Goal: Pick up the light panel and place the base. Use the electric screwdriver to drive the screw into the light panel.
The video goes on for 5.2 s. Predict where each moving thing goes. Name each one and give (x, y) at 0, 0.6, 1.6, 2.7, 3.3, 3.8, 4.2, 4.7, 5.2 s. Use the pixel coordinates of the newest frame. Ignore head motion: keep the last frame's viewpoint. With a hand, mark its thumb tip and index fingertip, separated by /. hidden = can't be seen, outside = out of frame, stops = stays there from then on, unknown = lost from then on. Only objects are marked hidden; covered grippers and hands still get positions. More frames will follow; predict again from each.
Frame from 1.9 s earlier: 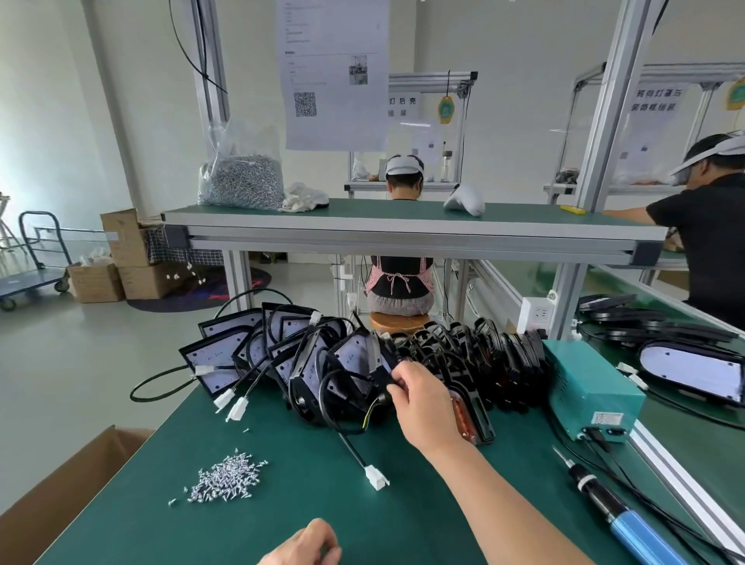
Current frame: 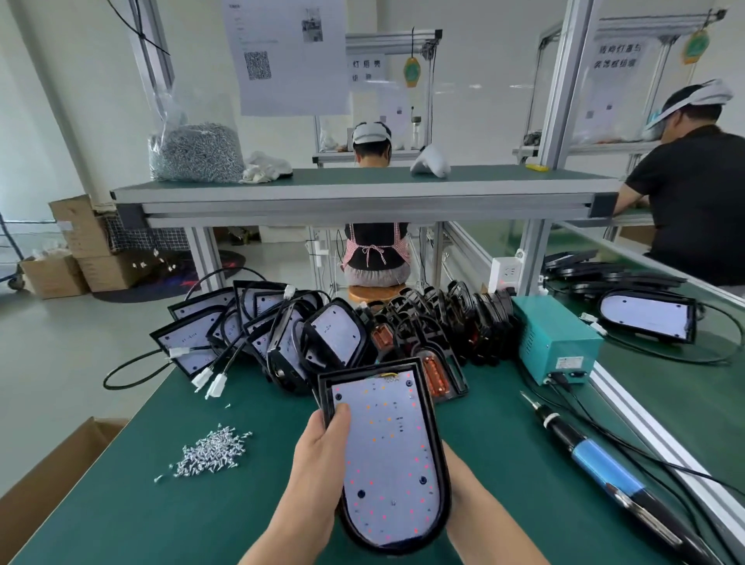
black-framed white LED light panel with cable: (385, 454) (393, 505) (405, 528) (401, 495) (395, 483) (430, 491) stops
black plastic base frame with orange reflectors: (435, 373) (435, 373) (409, 450) (405, 476) (398, 467) (438, 477) stops
blue and black electric screwdriver: (611, 473) (611, 473) (611, 473) (611, 473) (611, 473) (624, 484) (609, 469) (556, 453) (507, 432)
left hand: (347, 402)/(361, 410) (350, 446)/(349, 475) (348, 438)/(356, 437) (388, 428)/(371, 463) (241, 432)/(249, 426) (254, 427)/(252, 434) (331, 401)/(331, 396) (458, 425)/(465, 427) (472, 383)/(475, 381)
right hand: (395, 433)/(373, 441) (463, 385)/(487, 372) (434, 427)/(434, 422) (414, 472)/(412, 426) (413, 473)/(411, 431) (550, 432)/(557, 410) (583, 479)/(593, 451) (526, 461)/(526, 427) (492, 447)/(491, 420)

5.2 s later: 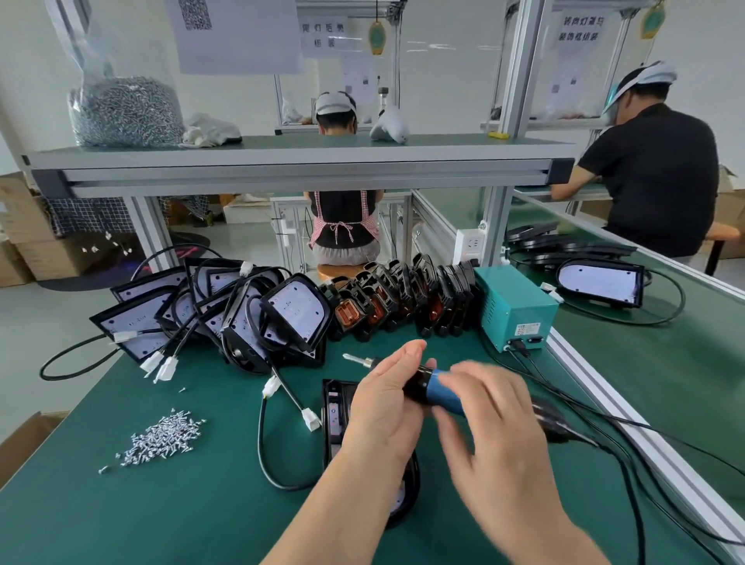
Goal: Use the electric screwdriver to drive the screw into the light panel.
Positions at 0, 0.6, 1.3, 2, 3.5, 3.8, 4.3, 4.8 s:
blue and black electric screwdriver: (460, 394) (485, 385) (501, 352) (517, 317) (507, 326) (512, 327) stops
left hand: (429, 348)/(432, 347) (435, 348)/(440, 358) (462, 361)/(472, 355) (378, 400)/(390, 375) (381, 400)/(398, 375) (389, 403)/(404, 376) (389, 406)/(406, 378) (382, 408)/(404, 381)
right hand: (447, 409)/(446, 384) (458, 404)/(469, 363) (474, 327)/(489, 322) (524, 270)/(523, 281) (506, 279)/(514, 294) (512, 279)/(518, 297) stops

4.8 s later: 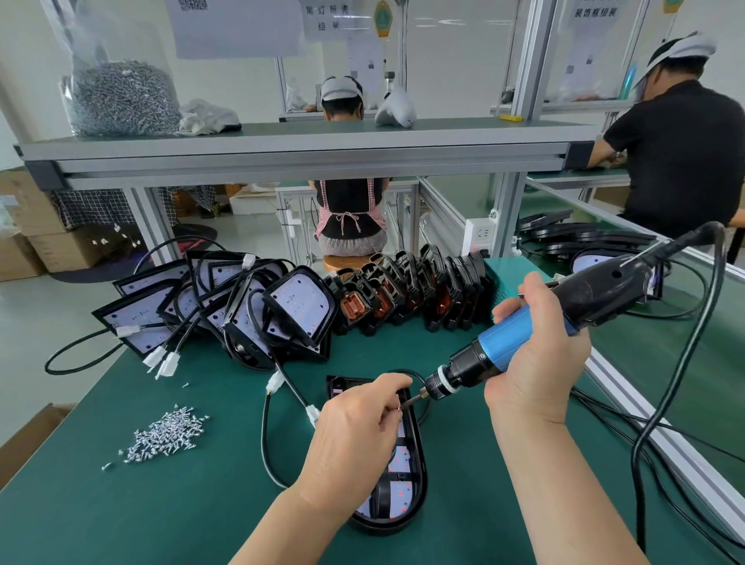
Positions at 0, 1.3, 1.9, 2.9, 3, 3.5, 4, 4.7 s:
black plastic base frame with orange reflectors: (392, 445) (392, 445) (392, 445) (392, 445) (392, 445) (392, 445) (392, 445) (381, 431)
blue and black electric screwdriver: (526, 331) (554, 316) (523, 313) (509, 300) (509, 301) (506, 307) (501, 302) (459, 308)
small silver screw: (400, 408) (407, 393) (401, 399) (388, 380) (389, 383) (398, 395) (396, 389) (404, 393)
left hand: (388, 408)/(411, 380) (400, 395)/(418, 361) (401, 406)/(406, 360) (389, 385)/(396, 388) (389, 388)/(399, 390) (394, 394)/(387, 415) (380, 402)/(378, 378) (388, 418)/(337, 365)
right hand: (528, 277)/(531, 295) (568, 263)/(558, 278) (509, 270)/(516, 283) (500, 255)/(508, 268) (501, 256)/(510, 270) (490, 263)/(495, 276) (488, 255)/(499, 269) (446, 277)/(452, 284)

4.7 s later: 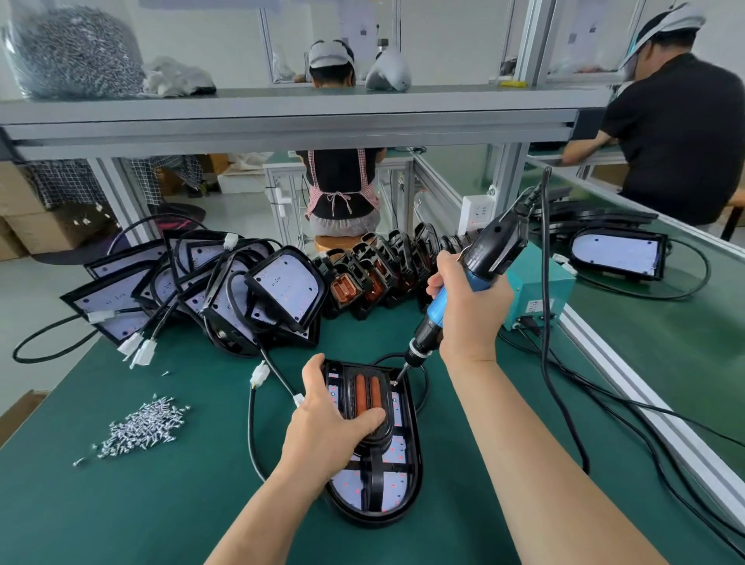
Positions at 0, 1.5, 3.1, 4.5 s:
blue and black electric screwdriver: (456, 291) (449, 292) hidden (498, 345)
right hand: (442, 258)/(449, 265) (427, 267)/(437, 271) unknown

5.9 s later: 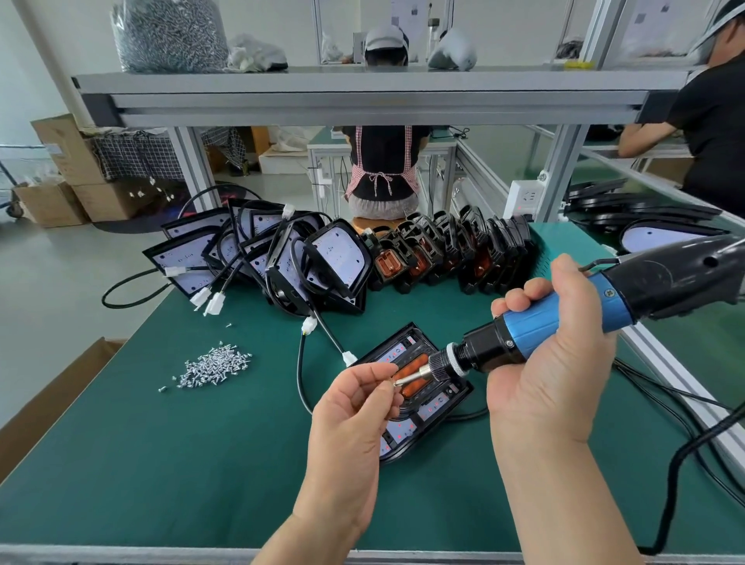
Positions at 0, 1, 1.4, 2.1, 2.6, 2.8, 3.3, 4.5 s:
black-framed white LED light panel with cable: (410, 394) (398, 394) (398, 394) (392, 394) (411, 393) stops
blue and black electric screwdriver: (562, 316) (482, 353) (473, 353) (450, 355) (523, 328) (552, 333) (570, 334) (606, 294)
small silver screw: (395, 384) (398, 430) (396, 432) hidden hidden hidden hidden hidden
left hand: (386, 384)/(398, 371) (387, 394)/(363, 395) (388, 393)/(363, 395) (386, 390)/(363, 386) (380, 384)/(354, 379) (244, 367)/(255, 359) (230, 366)/(238, 368) (411, 366)/(412, 353)
right hand: (545, 258)/(551, 282) (453, 312)/(465, 316) (445, 316)/(458, 319) (408, 336)/(417, 349) (487, 292)/(505, 280) (539, 289)/(552, 293) (565, 288)/(574, 297) (589, 229)/(603, 254)

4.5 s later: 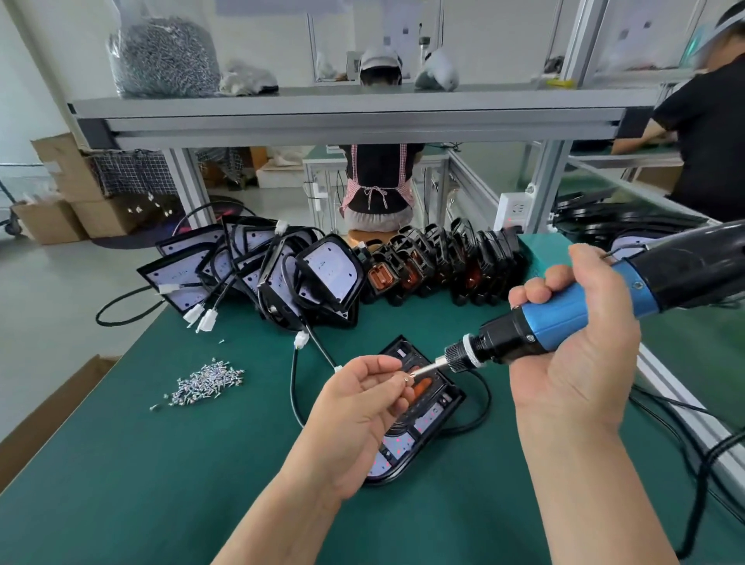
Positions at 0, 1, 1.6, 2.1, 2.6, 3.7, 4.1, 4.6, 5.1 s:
black-framed white LED light panel with cable: (404, 412) (404, 412) (398, 419) (400, 423) (400, 423) (405, 429) stops
black plastic base frame with orange reflectors: (409, 402) (409, 402) (404, 409) (405, 412) (406, 411) (413, 422) stops
blue and black electric screwdriver: (582, 308) (575, 311) (533, 277) (471, 278) (449, 271) hidden hidden hidden (541, 286)
small silver screw: (410, 376) (410, 379) (409, 343) (400, 342) (394, 336) hidden hidden hidden hidden
left hand: (399, 380)/(400, 367) (399, 381)/(405, 369) (390, 383)/(356, 343) (404, 386)/(388, 365) (404, 387)/(388, 359) unknown
right hand: (564, 245)/(575, 269) (550, 255)/(557, 276) (516, 236)/(528, 247) (450, 246)/(461, 251) (424, 245)/(434, 253) unknown

